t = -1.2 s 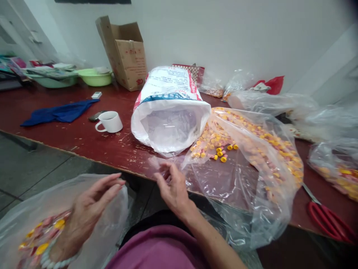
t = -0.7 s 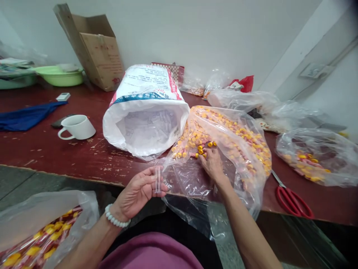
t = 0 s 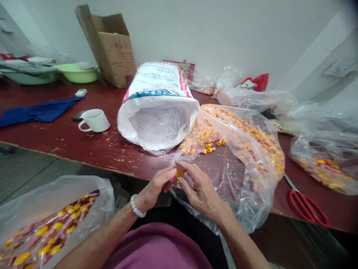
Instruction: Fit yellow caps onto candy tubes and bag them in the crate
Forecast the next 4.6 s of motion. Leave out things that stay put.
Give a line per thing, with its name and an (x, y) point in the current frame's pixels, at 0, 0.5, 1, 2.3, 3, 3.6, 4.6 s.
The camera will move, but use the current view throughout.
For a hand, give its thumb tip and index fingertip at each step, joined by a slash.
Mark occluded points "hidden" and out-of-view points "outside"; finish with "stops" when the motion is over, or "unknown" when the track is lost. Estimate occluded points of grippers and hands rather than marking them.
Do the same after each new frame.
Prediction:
clear plastic tube: (174, 178) (141, 164) (148, 140) hidden (172, 161) (172, 162) (180, 166)
yellow cap with red insert: (180, 173) (143, 158) (147, 135) (160, 130) (175, 157) (176, 157) (182, 159)
yellow cap with red insert: hidden hidden (206, 153) (207, 159) (191, 152) (191, 157) (188, 178)
clear plastic tube: hidden hidden hidden hidden (181, 163) (181, 166) (183, 180)
left hand: (176, 171)/(181, 179) (145, 152)/(147, 156) (149, 130)/(152, 136) (167, 136)/(164, 134) (184, 168)/(183, 163) (185, 169)/(185, 165) (195, 172)/(194, 170)
right hand: (182, 178)/(176, 165) (206, 154)/(206, 149) (205, 152)/(205, 151) (212, 157)/(211, 156) (197, 153)/(198, 152) (197, 156)/(197, 156) (178, 183)/(181, 155)

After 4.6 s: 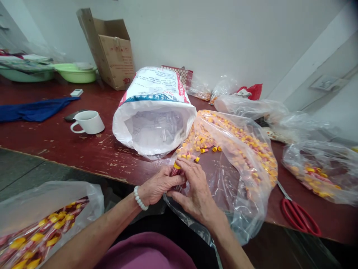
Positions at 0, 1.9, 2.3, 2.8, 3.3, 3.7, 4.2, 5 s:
yellow cap with red insert: hidden (196, 162) (199, 160) (185, 158) (176, 186) (184, 188) (166, 133) (159, 147)
clear plastic tube: hidden hidden hidden (158, 158) (167, 186) (177, 187) (169, 173) (159, 153)
left hand: (189, 180)/(189, 177) (15, 218)/(11, 220) (135, 137)/(136, 135) (159, 156)/(160, 153) (170, 190)/(172, 188) (182, 194)/(181, 191) (161, 134)/(165, 133) (173, 154)/(174, 150)
right hand: (172, 190)/(176, 161) (194, 163)/(194, 159) (196, 160)/(198, 159) (190, 161)/(187, 159) (187, 157)/(182, 154) (192, 154)/(186, 152) (203, 154)/(200, 147) (189, 163)/(189, 160)

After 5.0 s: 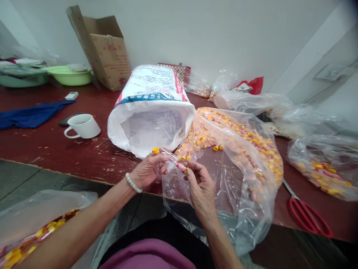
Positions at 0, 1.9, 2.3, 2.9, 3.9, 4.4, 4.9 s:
yellow cap with red insert: hidden hidden hidden (203, 157) (179, 186) (157, 133) (169, 135)
clear plastic tube: hidden hidden hidden hidden (170, 187) (154, 137) (158, 143)
right hand: (188, 168)/(187, 164) (199, 145)/(200, 144) (207, 153)/(204, 152) (203, 157)/(204, 151) (189, 148)/(182, 145) (205, 149)/(204, 146) (205, 158)/(205, 157)

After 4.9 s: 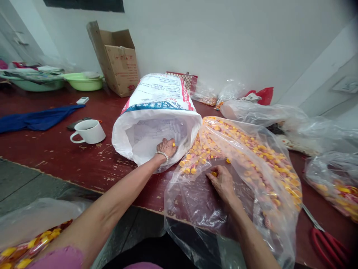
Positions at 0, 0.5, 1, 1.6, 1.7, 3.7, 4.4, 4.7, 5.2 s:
yellow cap with red insert: (174, 144) (168, 158) (166, 182) (179, 198) (179, 196) hidden hidden hidden hidden
clear plastic tube: (162, 154) (166, 163) (164, 188) (173, 203) (174, 201) hidden hidden hidden hidden
yellow cap with red insert: (214, 174) (204, 173) (187, 185) (190, 207) (190, 203) hidden hidden hidden hidden
clear plastic tube: hidden (174, 169) (177, 187) (182, 209) (183, 205) hidden hidden hidden hidden
yellow cap with red insert: hidden hidden hidden hidden hidden hidden (216, 169) (214, 168) (179, 192)
clear plastic tube: hidden hidden hidden hidden hidden hidden hidden (162, 171) (171, 198)
left hand: (176, 147)/(175, 145) (177, 165)/(177, 156) (183, 196)/(182, 188) (191, 219)/(194, 212) (192, 217)/(196, 208) (105, 169)/(112, 161) (158, 142)/(158, 138) (164, 174)/(166, 166) (174, 208)/(176, 206)
right hand: (211, 173)/(211, 171) (207, 175)/(208, 168) (192, 182)/(192, 176) (196, 164)/(192, 159) (197, 165)/(190, 159) (199, 161)/(201, 159) (213, 168)/(214, 166) (217, 168)/(215, 165) (198, 184)/(188, 185)

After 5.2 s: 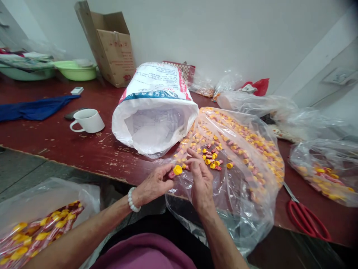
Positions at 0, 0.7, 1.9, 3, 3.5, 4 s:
yellow cap with red insert: (177, 170) hidden (161, 151) (171, 179) hidden hidden
clear plastic tube: (171, 175) (162, 172) (162, 158) (166, 185) hidden hidden
yellow cap with red insert: hidden (215, 153) (187, 162) (185, 183) hidden hidden
clear plastic tube: hidden hidden (173, 160) (177, 186) hidden hidden
left hand: (173, 183)/(175, 181) (169, 159)/(170, 172) (175, 156)/(174, 150) (183, 191)/(186, 179) unknown
right hand: (194, 161)/(185, 163) (214, 158)/(212, 156) (188, 165)/(190, 161) (212, 152)/(203, 149) (217, 162)/(214, 160) (216, 168)/(212, 162)

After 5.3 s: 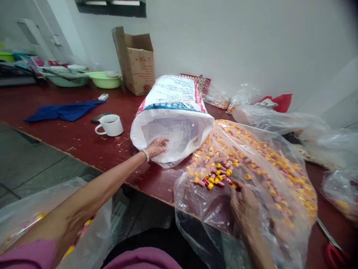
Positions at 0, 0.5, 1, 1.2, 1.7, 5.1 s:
yellow cap with red insert: (230, 183) (177, 192) (164, 203) (147, 181) (183, 141) hidden
clear plastic tube: hidden (167, 193) (151, 189) (145, 187) hidden hidden
left hand: (166, 151)/(170, 143) (173, 201)/(177, 192) (167, 194)/(167, 197) (154, 171)/(156, 174) (180, 143)/(184, 142) unknown
right hand: (230, 184)/(231, 179) (180, 199)/(176, 187) (182, 199)/(190, 177) (210, 182)/(216, 170) (214, 186)/(213, 181) (226, 186)/(228, 180)

